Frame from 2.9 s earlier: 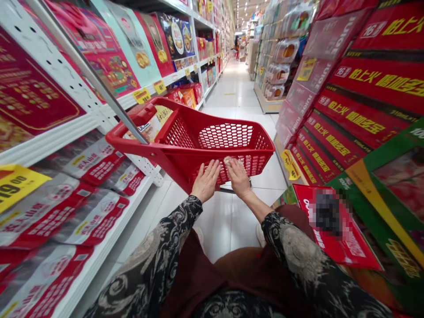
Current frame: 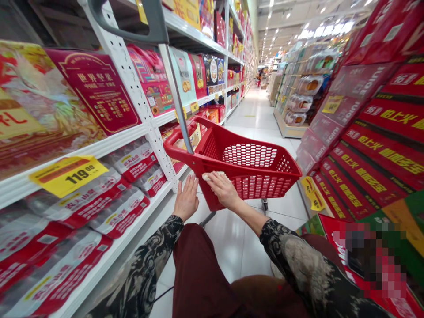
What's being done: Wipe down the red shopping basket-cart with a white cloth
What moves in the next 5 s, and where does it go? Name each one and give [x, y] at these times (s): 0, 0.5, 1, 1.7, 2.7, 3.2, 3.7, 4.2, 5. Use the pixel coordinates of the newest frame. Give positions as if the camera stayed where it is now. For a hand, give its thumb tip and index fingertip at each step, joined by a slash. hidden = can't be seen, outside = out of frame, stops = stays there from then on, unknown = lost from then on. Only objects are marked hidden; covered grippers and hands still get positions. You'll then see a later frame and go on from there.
red shopping basket-cart: [229, 164] [231, 162] [233, 156] [233, 160] [234, 183] [229, 185] stops
white cloth: [206, 177] [234, 160] [251, 168] [265, 175] [231, 189] [246, 196] [232, 192] [241, 194] [263, 198]
left hand: [195, 196]/[199, 177] [222, 175]/[226, 157] [253, 171]/[250, 161] [258, 171]/[260, 169] [223, 184]/[229, 181] [237, 192]/[243, 185] [227, 191]/[232, 182] [234, 191]/[238, 183] [230, 201]/[234, 184]
right hand: [215, 185]/[206, 179] [237, 169]/[235, 156] [251, 180]/[253, 162] [279, 188]/[274, 173] [287, 212]/[280, 189] [280, 215]/[281, 192] [278, 214]/[280, 192] [280, 215]/[282, 193] [241, 192]/[234, 182]

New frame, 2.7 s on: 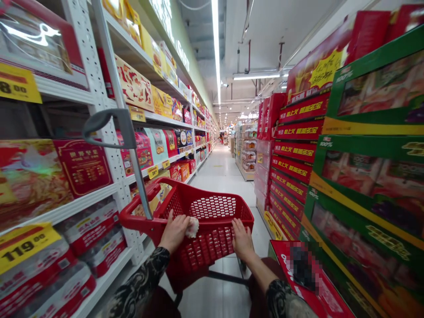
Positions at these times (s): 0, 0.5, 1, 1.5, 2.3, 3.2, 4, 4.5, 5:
white cloth: [192, 227] [204, 231] [194, 230] [201, 230] [218, 230] [210, 221] [220, 224] [216, 218] [248, 221]
left hand: [185, 223]/[191, 221] [197, 228]/[202, 223] [188, 228]/[193, 221] [195, 228]/[199, 221] [192, 238]/[195, 223] [208, 219]/[208, 216] [224, 233]/[222, 227] [211, 226]/[212, 217] [202, 238]/[202, 221]
right hand: [238, 239]/[231, 221] [234, 244]/[232, 223] [233, 243]/[231, 223] [233, 243]/[233, 224] [201, 228]/[196, 221] [214, 227]/[213, 221] [223, 221]/[224, 212] [219, 227]/[212, 214] [251, 228]/[245, 217]

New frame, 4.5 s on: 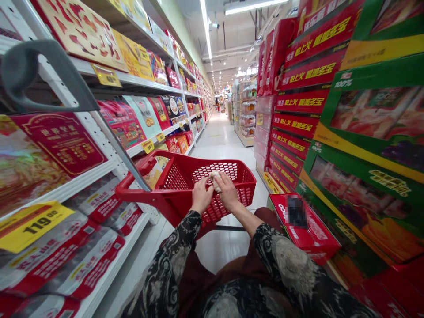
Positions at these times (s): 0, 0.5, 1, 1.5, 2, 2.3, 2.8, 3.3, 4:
white cloth: [215, 181] [248, 180] [235, 184] [232, 185] [235, 179] [235, 179] [235, 178] [223, 180] [220, 180]
left hand: [211, 188]/[212, 180] [204, 199]/[203, 185] [204, 199]/[203, 185] [206, 200]/[204, 184] [205, 199]/[204, 184] [207, 199]/[204, 184] [208, 201]/[206, 184] [204, 200]/[203, 183] [202, 199]/[201, 183]
right hand: [219, 188]/[212, 178] [251, 186]/[245, 178] [231, 192]/[230, 180] [229, 192]/[229, 181] [241, 182]/[239, 173] [237, 187]/[237, 176] [238, 184]/[234, 176] [228, 185]/[222, 178] [227, 184]/[220, 178]

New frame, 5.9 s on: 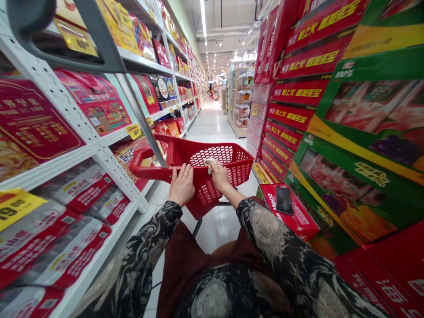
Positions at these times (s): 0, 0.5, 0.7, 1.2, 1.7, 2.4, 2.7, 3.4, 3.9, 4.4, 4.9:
red shopping basket-cart: [195, 170] [192, 172] [190, 171] [189, 172] [202, 165] [209, 162] [206, 161] stops
white cloth: [209, 163] [183, 167] [192, 168] [194, 167] [193, 157] [207, 160] [205, 179] [204, 163] [203, 178] [199, 159] [199, 154]
left hand: [193, 184]/[195, 168] [173, 182]/[170, 164] [161, 181]/[154, 163] [158, 175]/[150, 165] [185, 172]/[182, 160] [195, 173]/[200, 159] [191, 174]/[195, 159] [195, 177]/[199, 161] [198, 176]/[199, 160] [194, 174]/[193, 156] [194, 174]/[193, 156]
right hand: [212, 171]/[207, 163] [189, 173]/[183, 166] [196, 173]/[191, 166] [199, 174]/[193, 167] [196, 167]/[191, 158] [208, 172]/[203, 163] [210, 189]/[204, 182] [205, 179]/[202, 168] [206, 191]/[201, 179] [200, 176]/[198, 164] [202, 172]/[200, 159]

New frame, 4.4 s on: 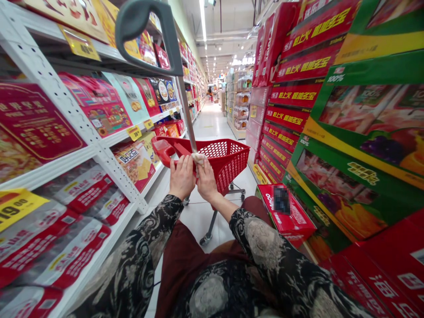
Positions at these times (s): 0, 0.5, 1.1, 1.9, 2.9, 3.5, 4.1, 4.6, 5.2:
white cloth: [198, 159] [198, 154] [197, 154] [210, 141] [181, 107] [187, 132] [205, 153] [211, 152] [209, 153]
left hand: [193, 173]/[192, 156] [193, 173]/[192, 156] [194, 173]/[193, 156] [193, 172]/[191, 155] [191, 172]/[190, 156] [189, 174]/[183, 154] [189, 174]/[183, 154] [188, 173]/[183, 154] [188, 173]/[186, 157]
right hand: [199, 176]/[197, 163] [200, 171]/[199, 159] [198, 170]/[197, 158] [208, 152]/[207, 142] [189, 128]/[180, 117] [192, 147]/[186, 136] [207, 166]/[203, 156] [212, 164]/[206, 153] [210, 166]/[204, 156]

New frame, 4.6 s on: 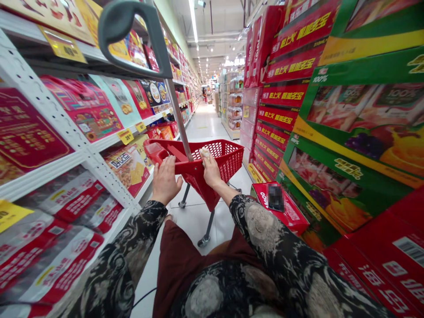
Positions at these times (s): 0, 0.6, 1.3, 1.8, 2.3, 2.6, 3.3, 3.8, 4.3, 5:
white cloth: [203, 154] [202, 155] [197, 155] [204, 155] [217, 151] [209, 149] [216, 152] [205, 152] [202, 152] [219, 146]
left hand: [181, 176]/[175, 157] [180, 175]/[178, 159] [175, 171]/[171, 160] [185, 172]/[182, 164] [196, 168]/[191, 158] [204, 168]/[198, 159] [201, 164]/[194, 153] [194, 163]/[189, 154] [194, 163]/[190, 154] [190, 168]/[186, 155]
right hand: [205, 166]/[199, 154] [203, 167]/[197, 157] [198, 168]/[195, 157] [207, 165]/[201, 154] [218, 163]/[214, 152] [218, 163]/[208, 153] [220, 158]/[212, 153] [209, 161]/[203, 155] [203, 162]/[198, 152] [220, 156]/[216, 148]

